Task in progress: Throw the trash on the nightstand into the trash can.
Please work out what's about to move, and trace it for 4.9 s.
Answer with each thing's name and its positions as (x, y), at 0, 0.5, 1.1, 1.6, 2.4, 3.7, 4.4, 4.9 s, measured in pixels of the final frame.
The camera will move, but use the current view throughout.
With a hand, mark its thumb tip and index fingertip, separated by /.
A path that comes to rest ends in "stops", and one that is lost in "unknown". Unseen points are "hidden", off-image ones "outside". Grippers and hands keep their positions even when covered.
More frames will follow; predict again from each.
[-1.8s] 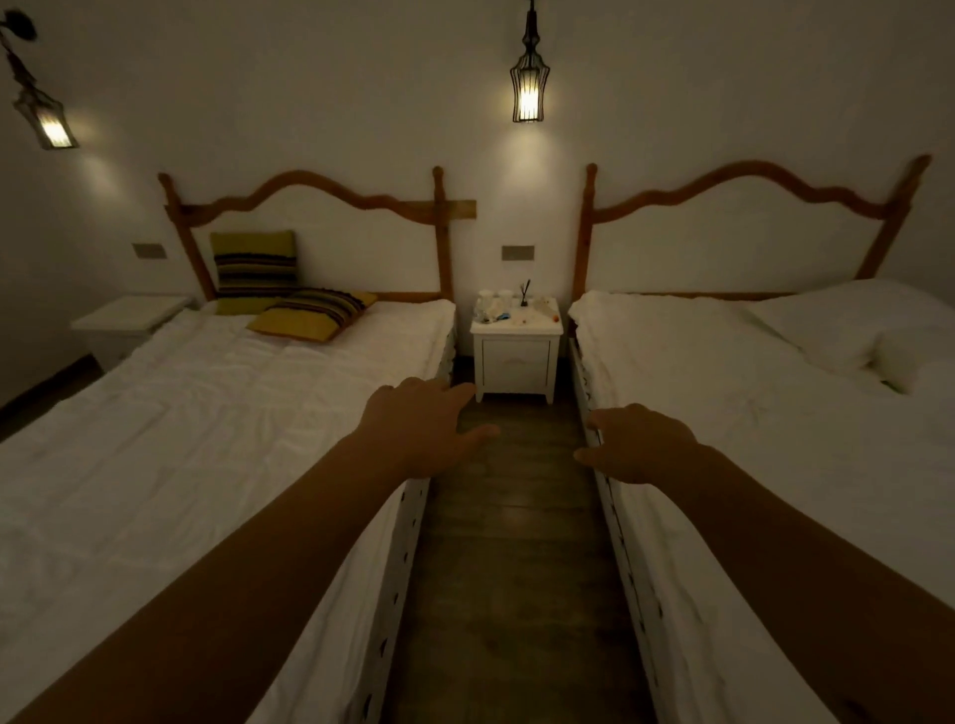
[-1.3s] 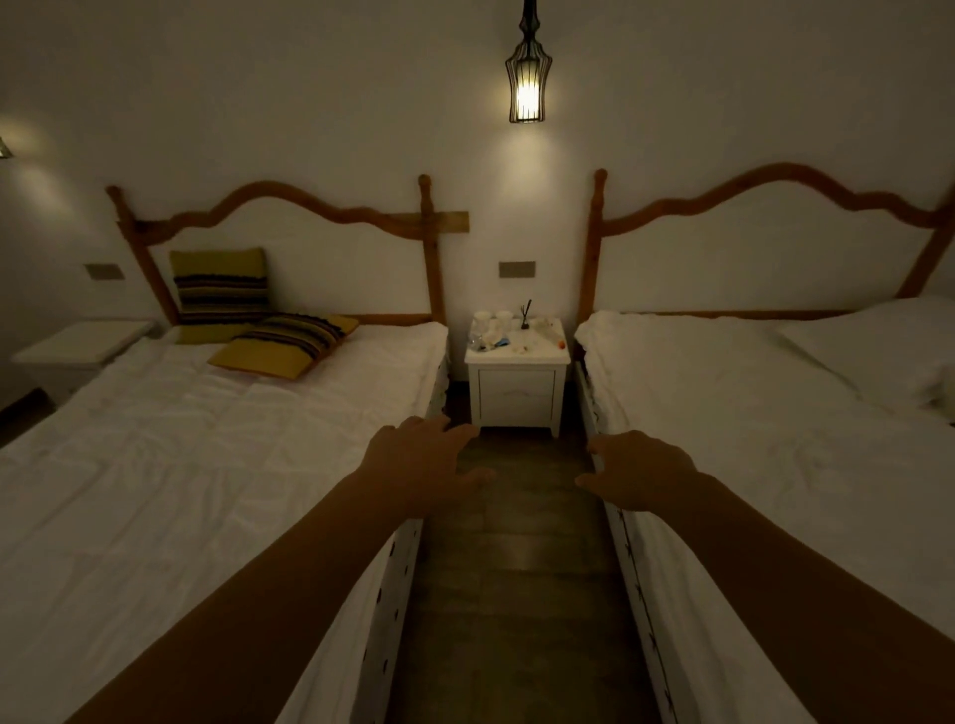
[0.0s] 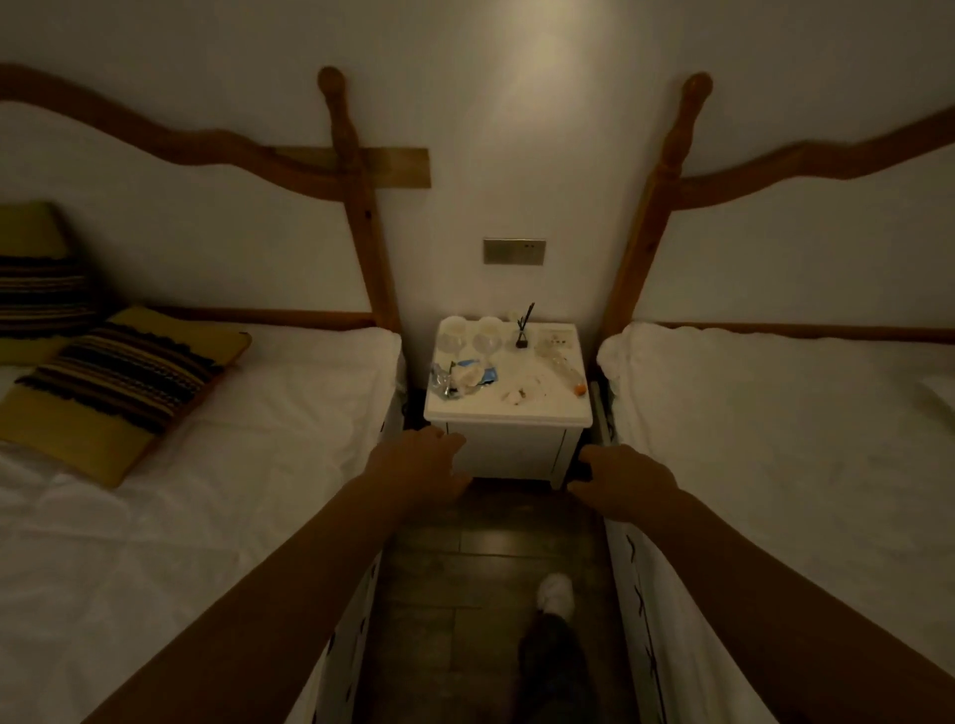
blue wrapper with crumpled tissue: (466, 378) (466, 378) (466, 378) (477, 372) (463, 360) outside hidden hidden
clear plastic bottle with orange cap: (563, 369) (563, 369) (563, 369) (549, 361) (514, 352) outside hidden hidden
left hand: (471, 475)/(463, 432) (495, 368)/(481, 350) (489, 382)/(470, 357) (488, 379)/(478, 365) (459, 364)/(452, 356) outside unknown
right hand: (565, 481)/(578, 463) (566, 370)/(572, 356) (542, 372)/(553, 348) (549, 377)/(546, 354) (519, 374)/(510, 344) outside unknown

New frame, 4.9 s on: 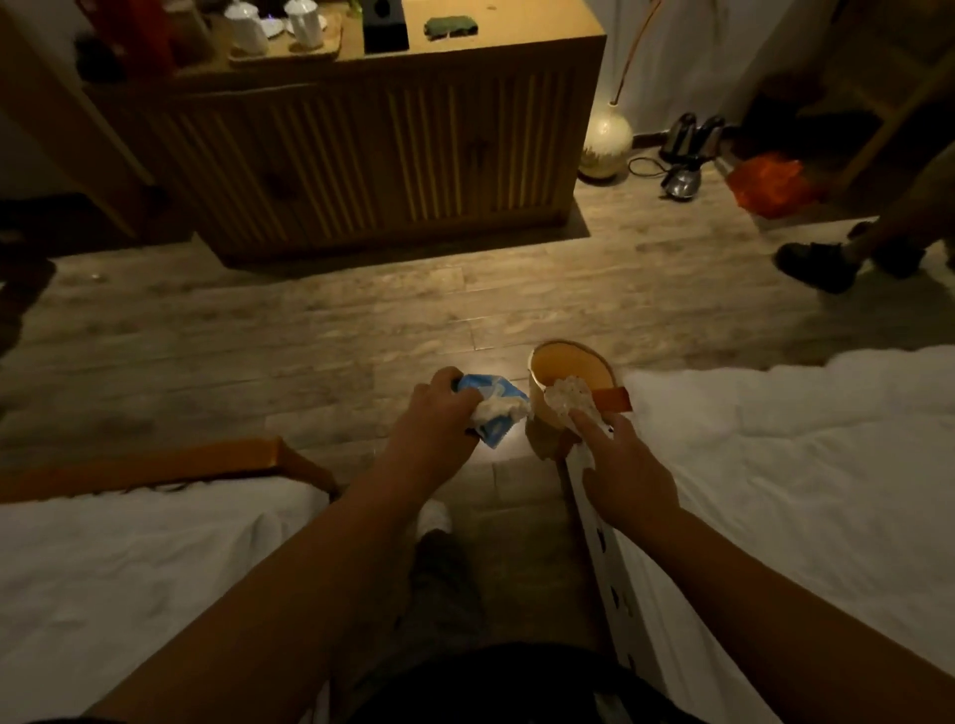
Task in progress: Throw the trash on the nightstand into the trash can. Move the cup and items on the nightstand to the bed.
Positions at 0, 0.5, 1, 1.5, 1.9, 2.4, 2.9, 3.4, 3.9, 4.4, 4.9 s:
blue wrapper with crumpled tissue: (494, 408) (510, 259) (588, 251) (590, 320) (571, 359) (580, 369) (580, 369) hidden hidden hidden hidden
clear plastic bottle with orange cap: (576, 405) (585, 305) (625, 302) (604, 340) (569, 374) (575, 384) (575, 384) hidden hidden hidden hidden
left hand: (477, 430)/(475, 399) (494, 266)/(500, 246) (574, 250)/(587, 238) (580, 309)/(593, 308) (564, 347)/(575, 351) (566, 361)/(582, 359) (580, 342)/(601, 340) (617, 316)/(665, 333) (575, 483)/(696, 569) outside unknown
right hand: (586, 464)/(571, 408) (568, 332)/(585, 297) (598, 305)/(626, 289) (578, 329)/(608, 326) (565, 348)/(581, 360) (566, 366)/(584, 381) (586, 353)/(591, 351) (613, 333)/(641, 381) (515, 526)/(521, 678) outside unknown

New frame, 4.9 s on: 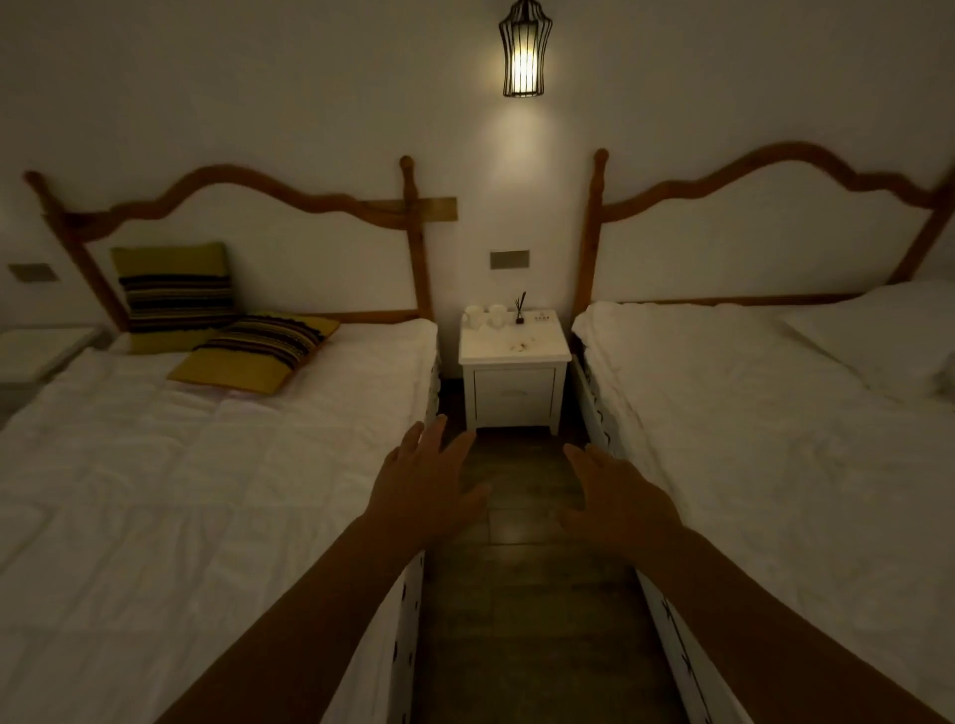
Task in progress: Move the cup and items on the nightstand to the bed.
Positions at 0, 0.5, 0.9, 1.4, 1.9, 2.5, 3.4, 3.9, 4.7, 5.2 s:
white cup: (475, 315) (475, 315) (475, 315) (475, 315) (475, 315) (475, 315) (473, 313) (429, 317) (331, 423) (328, 445)
white cup: (497, 315) (497, 315) (497, 315) (497, 315) (497, 315) (497, 315) (492, 313) (448, 314) (339, 408) (338, 430)
left hand: (489, 481)/(466, 420) (503, 363)/(489, 331) (497, 313)/(484, 292) (469, 276)/(464, 264) (479, 270)/(472, 262) (480, 308)/(471, 300) (479, 318)/(476, 307) (438, 323)/(427, 314) (345, 427)/(322, 424) (344, 449)/(321, 447)
right hand: (547, 510)/(567, 437) (534, 374)/(545, 343) (522, 320)/(530, 298) (490, 283)/(497, 266) (493, 281)/(498, 271) (483, 312)/(488, 302) (488, 322)/(487, 311) (449, 322)/(441, 311) (350, 419)/(327, 413) (351, 440)/(328, 434)

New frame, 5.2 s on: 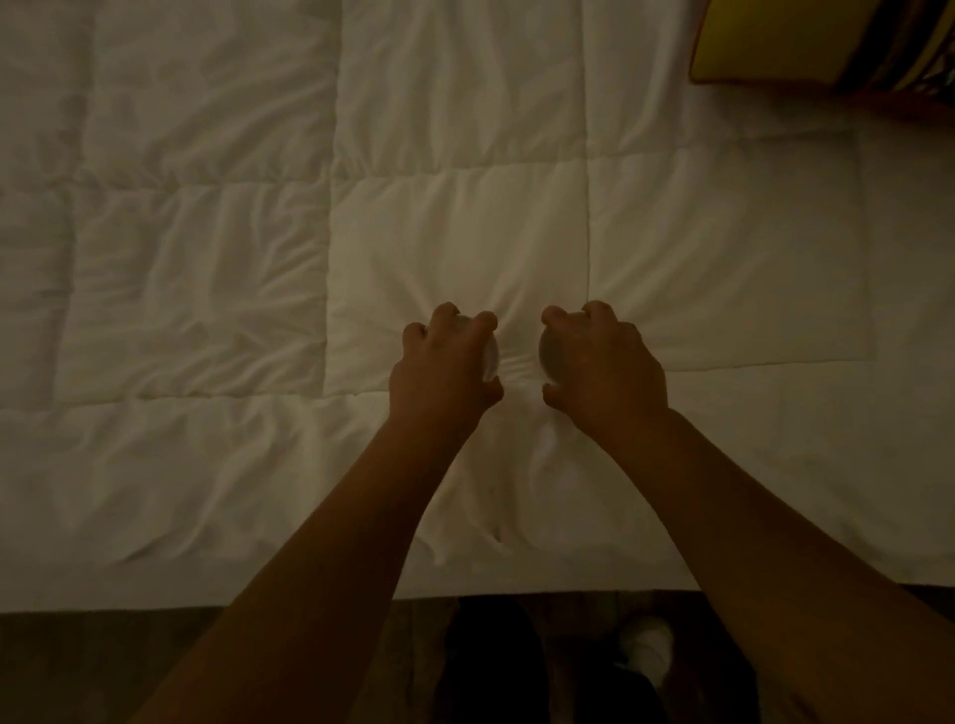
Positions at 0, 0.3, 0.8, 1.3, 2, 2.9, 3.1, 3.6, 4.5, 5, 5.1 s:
white cup: (473, 349) (479, 354) (475, 358) (457, 363) stops
reed diffuser with white rose: outside outside outside outside outside outside outside outside outside (891, 464) (873, 455)
small white sign card: outside outside outside outside outside outside outside outside outside (776, 370) (767, 370)
left hand: (497, 385)/(490, 319) (501, 394)/(493, 326) (505, 399)/(497, 328) (719, 416)/(708, 315) outside outside outside outside (892, 460)/(860, 427) (714, 376)/(693, 356) (702, 374)/(692, 356)
right hand: (541, 390)/(550, 320) (534, 384)/(544, 309) (537, 385)/(544, 301) (673, 427)/(764, 345) outside outside outside outside outside (800, 365)/(782, 370) (791, 367)/(778, 372)

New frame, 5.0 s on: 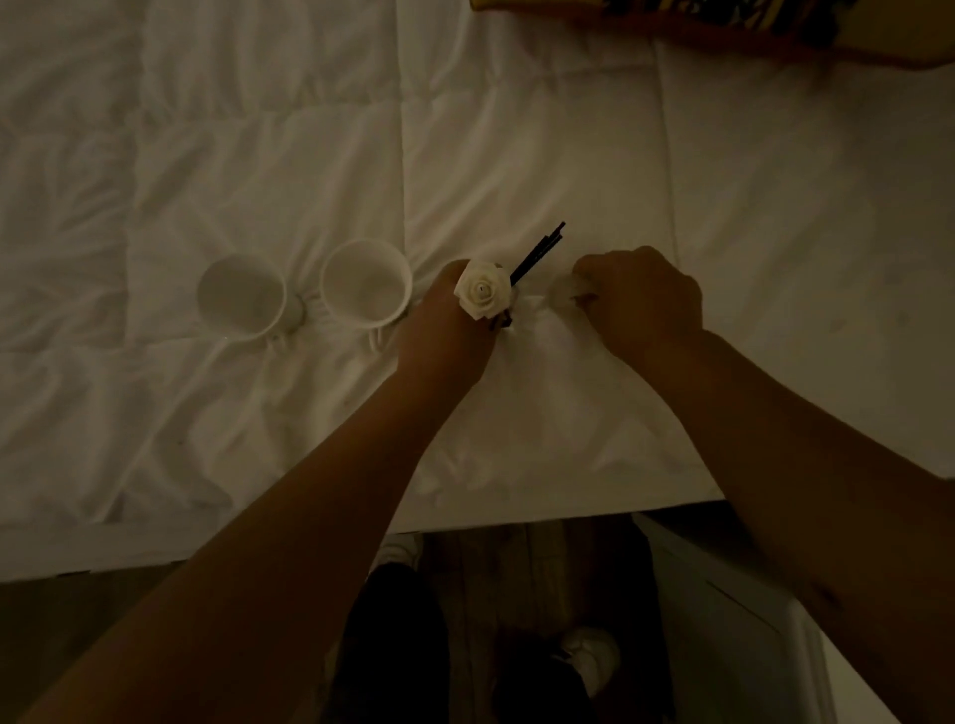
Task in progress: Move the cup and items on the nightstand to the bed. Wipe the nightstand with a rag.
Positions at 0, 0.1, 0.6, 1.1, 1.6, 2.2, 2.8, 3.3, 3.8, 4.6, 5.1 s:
left hand: (506, 297)/(492, 281) (500, 298)/(495, 283) (505, 305)/(500, 291) (451, 357)/(422, 294) outside unknown
right hand: (594, 284)/(585, 292) (591, 289)/(585, 297) (581, 308)/(578, 269) (602, 346)/(614, 253) (230, 524)/(179, 291) unknown

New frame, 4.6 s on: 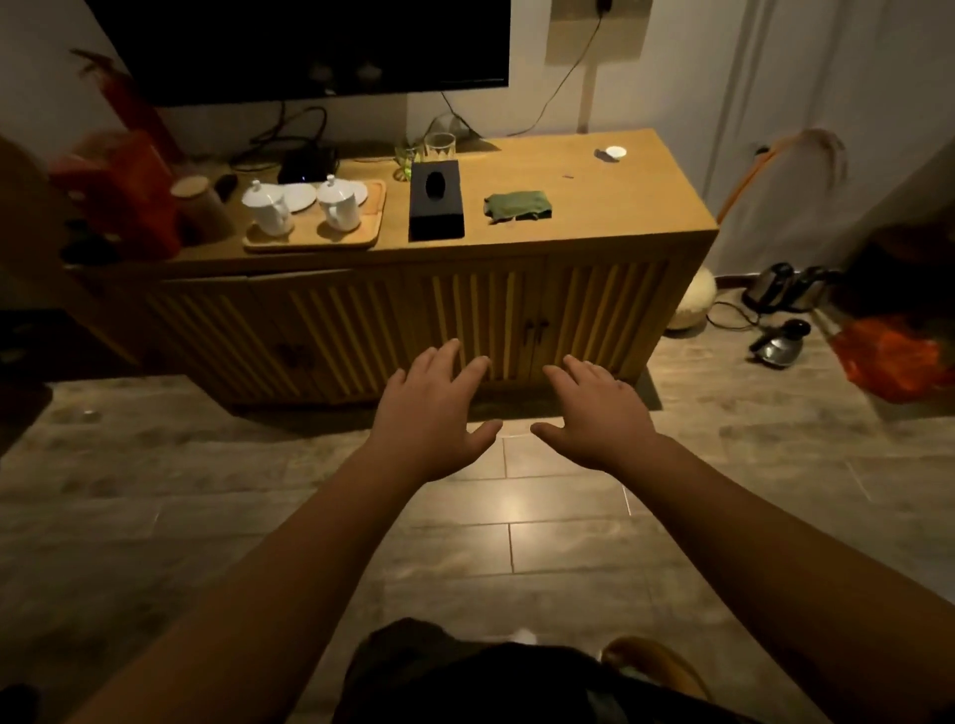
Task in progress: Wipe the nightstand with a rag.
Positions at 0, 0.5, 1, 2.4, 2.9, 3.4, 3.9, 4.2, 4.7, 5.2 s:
green rag: (518, 206) (518, 206) (518, 206) (534, 191) (599, 241) (643, 564) outside outside hidden hidden
left hand: (500, 418)/(482, 353) (483, 235)/(475, 201) (507, 185)/(502, 170) (522, 178)/(525, 177) (593, 219)/(604, 219) (666, 517)/(673, 529) outside outside unknown
right hand: (526, 423)/(544, 365) (513, 259)/(527, 225) (525, 197)/(531, 181) (546, 191)/(547, 185) (606, 247)/(610, 238) (633, 587)/(655, 601) outside outside unknown

